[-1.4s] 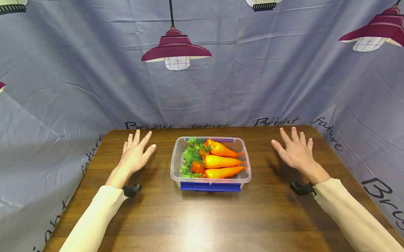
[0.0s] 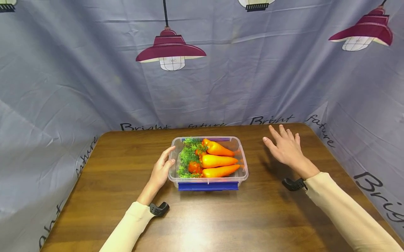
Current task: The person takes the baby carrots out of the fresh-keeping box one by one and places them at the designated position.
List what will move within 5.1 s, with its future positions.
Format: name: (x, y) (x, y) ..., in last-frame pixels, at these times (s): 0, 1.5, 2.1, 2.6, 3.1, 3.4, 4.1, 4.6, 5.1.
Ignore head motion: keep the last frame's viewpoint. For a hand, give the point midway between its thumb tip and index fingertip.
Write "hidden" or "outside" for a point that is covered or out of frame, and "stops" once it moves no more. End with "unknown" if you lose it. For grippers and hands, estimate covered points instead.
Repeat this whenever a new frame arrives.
orange carrot with green top: (218, 149) (218, 149) (218, 149) (217, 149) (218, 145) (221, 140) (242, 132) (253, 141) (250, 150)
right hand: (271, 131) (235, 125) (217, 143) (217, 148) (217, 144) (221, 134) (247, 120) (258, 132) (254, 141)

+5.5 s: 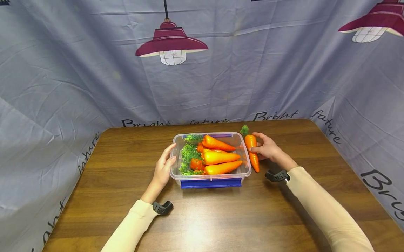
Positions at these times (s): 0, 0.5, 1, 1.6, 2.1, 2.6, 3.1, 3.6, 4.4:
orange carrot with green top: (220, 157) (220, 157) (220, 157) (220, 157) (220, 157) (220, 157) (218, 157) (218, 157) (222, 148)
right hand: (255, 142) (255, 143) (258, 143) (266, 135) (245, 127) (222, 141) (217, 152) (216, 156) (219, 145)

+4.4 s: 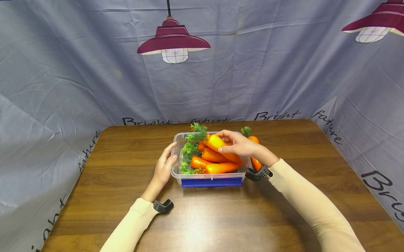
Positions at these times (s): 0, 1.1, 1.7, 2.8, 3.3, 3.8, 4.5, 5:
orange carrot with green top: (223, 148) (260, 136) (270, 146) (265, 152) stops
right hand: (220, 144) (262, 123) (273, 135) (272, 142) (271, 143) (276, 133) (243, 130) (225, 144)

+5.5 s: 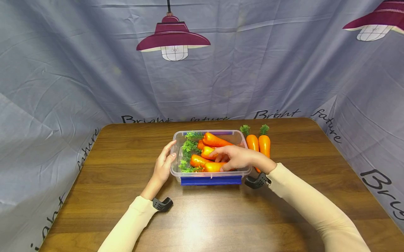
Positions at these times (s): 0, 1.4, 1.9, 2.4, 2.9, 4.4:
orange carrot with green top: (221, 167) (218, 156) (230, 140) (255, 136) (277, 141) (278, 153)
right hand: (218, 164) (217, 150) (233, 130) (259, 124) (283, 129) (283, 141)

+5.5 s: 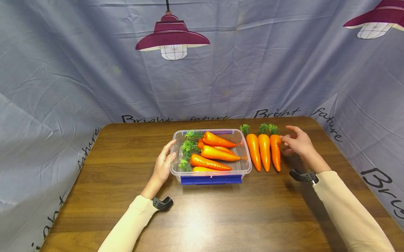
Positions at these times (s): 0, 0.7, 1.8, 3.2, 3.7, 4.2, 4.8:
orange carrot with green top: (218, 154) (218, 154) (215, 154) (215, 151) (226, 144) (257, 134) (291, 144)
right hand: (287, 132) (245, 127) (213, 153) (213, 146) (226, 136) (259, 124) (295, 133)

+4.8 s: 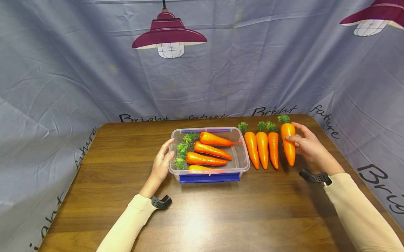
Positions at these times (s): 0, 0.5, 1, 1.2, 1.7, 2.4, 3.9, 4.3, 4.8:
orange carrot with green top: (288, 142) (289, 149) (283, 150) stops
right hand: (292, 130) (295, 138) (290, 139) (291, 139) (295, 136) (246, 125) (195, 158) stops

